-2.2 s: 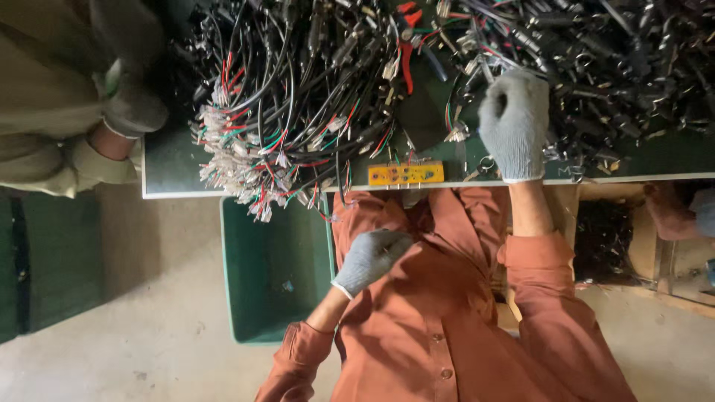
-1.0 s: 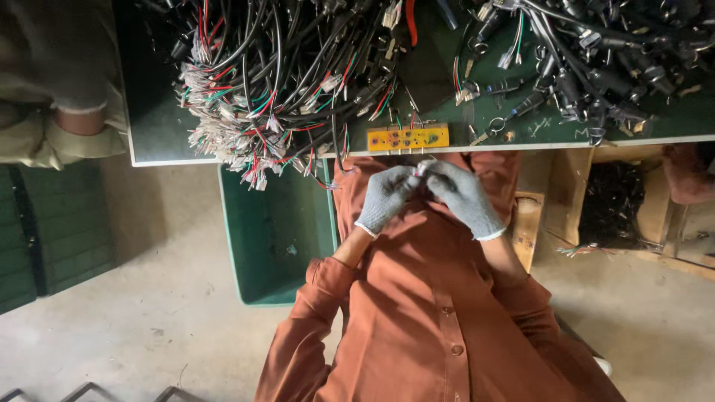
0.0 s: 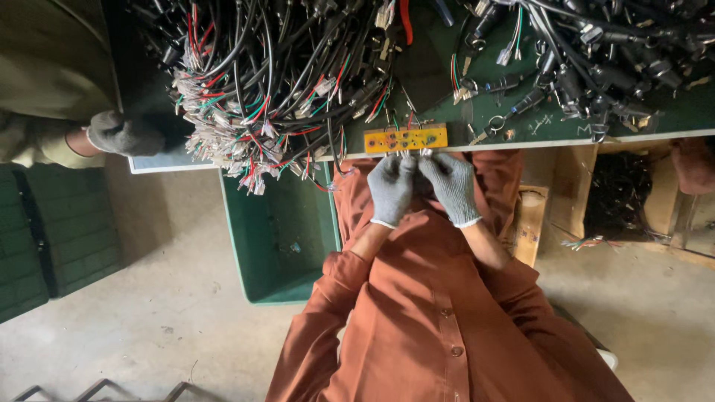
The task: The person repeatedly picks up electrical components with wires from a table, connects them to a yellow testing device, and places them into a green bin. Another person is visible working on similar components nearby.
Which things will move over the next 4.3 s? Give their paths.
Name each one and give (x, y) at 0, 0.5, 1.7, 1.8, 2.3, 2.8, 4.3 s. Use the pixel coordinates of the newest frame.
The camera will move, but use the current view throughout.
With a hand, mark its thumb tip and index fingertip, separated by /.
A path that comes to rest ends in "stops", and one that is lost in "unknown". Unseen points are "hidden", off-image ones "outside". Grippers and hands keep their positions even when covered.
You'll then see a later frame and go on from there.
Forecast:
black key switch with wires: (417, 179) (415, 176) (413, 178) (413, 177) (409, 176) (412, 173) (413, 164)
left hand: (415, 151)/(412, 162) (414, 151)/(407, 163) (396, 156)/(391, 162) (396, 157)/(391, 162) (399, 158)/(386, 171) (395, 153)/(391, 161) (403, 155)/(391, 164)
right hand: (419, 156)/(421, 154) (421, 166)/(425, 164) (427, 163)/(425, 164) (424, 159)/(422, 167) (421, 153)/(417, 161) (420, 153)/(415, 151) (488, 193)/(480, 177)

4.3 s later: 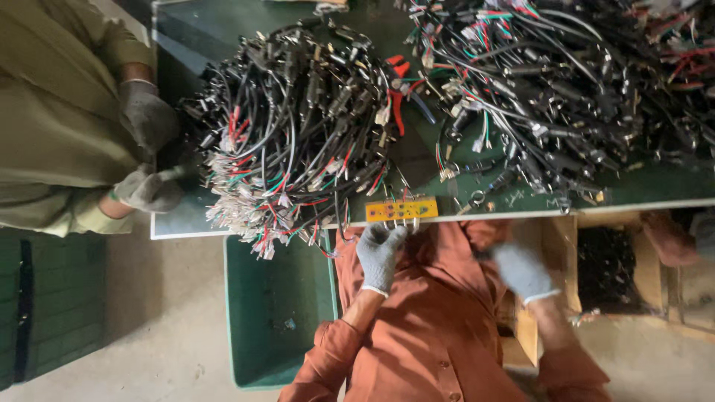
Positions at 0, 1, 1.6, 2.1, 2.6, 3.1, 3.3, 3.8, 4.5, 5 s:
black key switch with wires: (411, 232) (417, 262) (416, 263) (347, 218) hidden hidden hidden hidden hidden hidden
bunch of black key switches with cables: (547, 73) (547, 73) (547, 73) (547, 73) (547, 73) (560, 54) (548, 58) (505, 93) (504, 118) (503, 133)
left hand: (402, 224)/(392, 232) (421, 271)/(424, 263) (427, 274)/(416, 267) (353, 228)/(356, 208) (306, 145)/(282, 121) (303, 146)/(285, 124) (304, 145)/(287, 123) (300, 148)/(287, 124) (303, 163)/(329, 162) (282, 148)/(317, 153)
right hand: (481, 261)/(472, 247) (435, 258)/(431, 250) (429, 272)/(434, 269) (573, 296)/(516, 281) (641, 79)/(640, 71) (615, 45)/(616, 50) (610, 54)/(606, 64) (547, 82)/(547, 86) (558, 80)/(552, 86) (561, 79)/(555, 87)

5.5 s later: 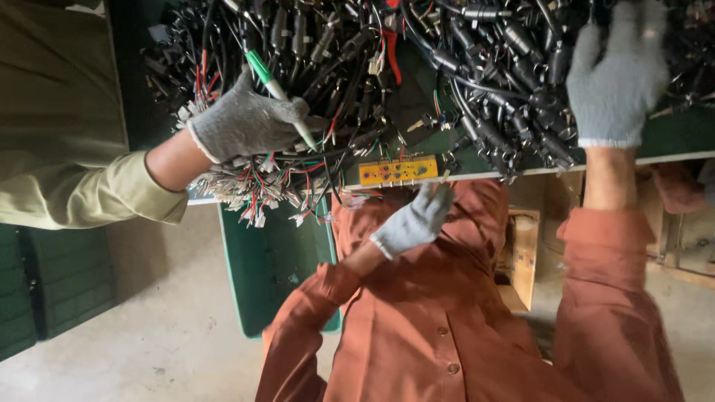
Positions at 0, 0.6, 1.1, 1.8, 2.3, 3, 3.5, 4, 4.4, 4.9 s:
black key switch with wires: hidden (448, 203) (423, 209) (420, 205) (411, 205) (414, 206) (410, 205) (411, 202) (410, 199) (406, 198)
left hand: (418, 201)/(430, 170) (399, 229)/(387, 203) (422, 212)/(419, 203) (412, 202)/(414, 196) (406, 202)/(402, 200) (417, 198)/(405, 201) (411, 192)/(399, 200) (408, 186)/(403, 190) (409, 185)/(400, 193) (399, 185)/(396, 190)
right hand: (606, 34)/(623, 8) (439, 229)/(435, 220) (420, 207)/(418, 196) (431, 197)/(424, 196) (424, 201)/(418, 192) (421, 195)/(418, 195) (416, 198)/(417, 196) (414, 196)/(415, 190) (420, 192)/(420, 188) (414, 190)/(413, 185)

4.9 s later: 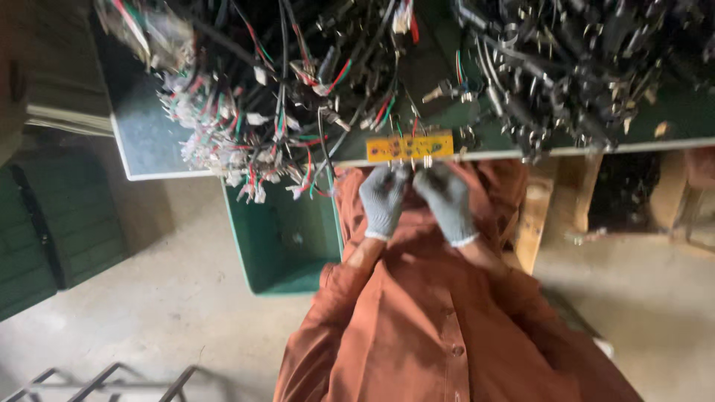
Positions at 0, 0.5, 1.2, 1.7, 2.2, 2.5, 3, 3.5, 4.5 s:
left hand: (408, 166)/(405, 169) (404, 171)/(396, 178) (405, 164)/(403, 176) (403, 166)/(405, 172) (402, 166)/(402, 175) (404, 166)/(400, 177) (404, 162)/(401, 171) (398, 165)/(394, 171) (393, 161)/(390, 175)
right hand: (424, 171)/(423, 164) (420, 172)/(418, 159) (416, 169)/(416, 167) (417, 172)/(417, 164) (415, 167)/(416, 159) (432, 168)/(427, 153) (417, 167)/(419, 153) (412, 173)/(413, 159) (414, 182)/(414, 165)

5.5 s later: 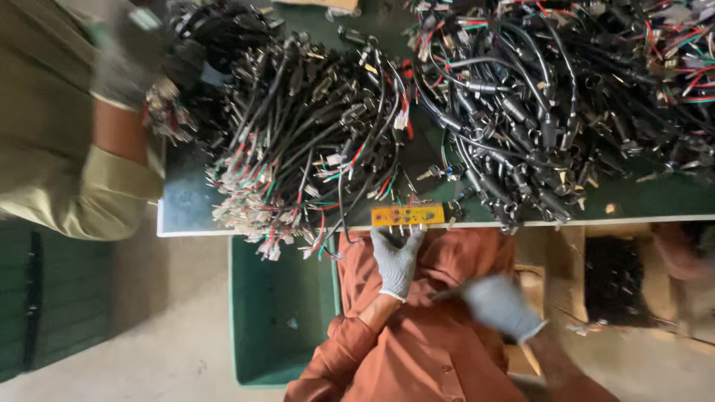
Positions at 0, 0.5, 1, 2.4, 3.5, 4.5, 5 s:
black key switch with wires: (449, 294) (446, 257) (422, 295) (328, 148) hidden hidden hidden
left hand: (419, 225)/(399, 227) (437, 286)/(437, 244) (420, 294)/(415, 289) (337, 172)/(311, 143) (341, 162)/(316, 127) (335, 168)/(318, 133) (391, 238)/(387, 206)
right hand: (472, 300)/(473, 298) (461, 260)/(461, 260) (440, 304)/(447, 301) (445, 255)/(449, 257) (374, 238)/(371, 227) (511, 200)/(518, 184) (501, 229)/(493, 225)

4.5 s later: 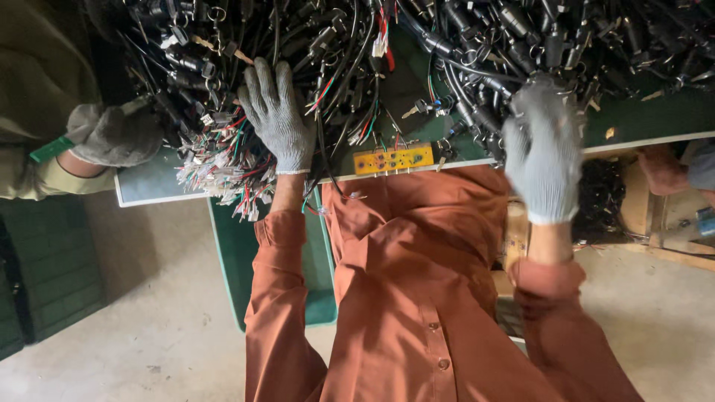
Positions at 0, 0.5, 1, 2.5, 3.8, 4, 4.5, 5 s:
black key switch with wires: hidden (452, 149) (412, 230) (404, 223) (384, 227) (387, 226) (396, 231) (403, 237)
black key switch with wires: hidden hidden (450, 141) (463, 214) (433, 228) (424, 227) (431, 242) (445, 243)
left hand: (308, 106)/(282, 62) (378, 181)/(371, 144) (313, 239)/(366, 266) (420, 240)/(424, 200) (398, 224)/(400, 212) (400, 224)/(404, 213) (398, 231)/(408, 229) (412, 244)/(419, 239)
right hand: (509, 125)/(518, 105) (498, 159)/(490, 155) (417, 215)/(409, 212) (473, 211)/(463, 202) (416, 236)/(412, 231) (425, 221)/(423, 233) (420, 227)/(430, 240) (434, 228)/(435, 236)

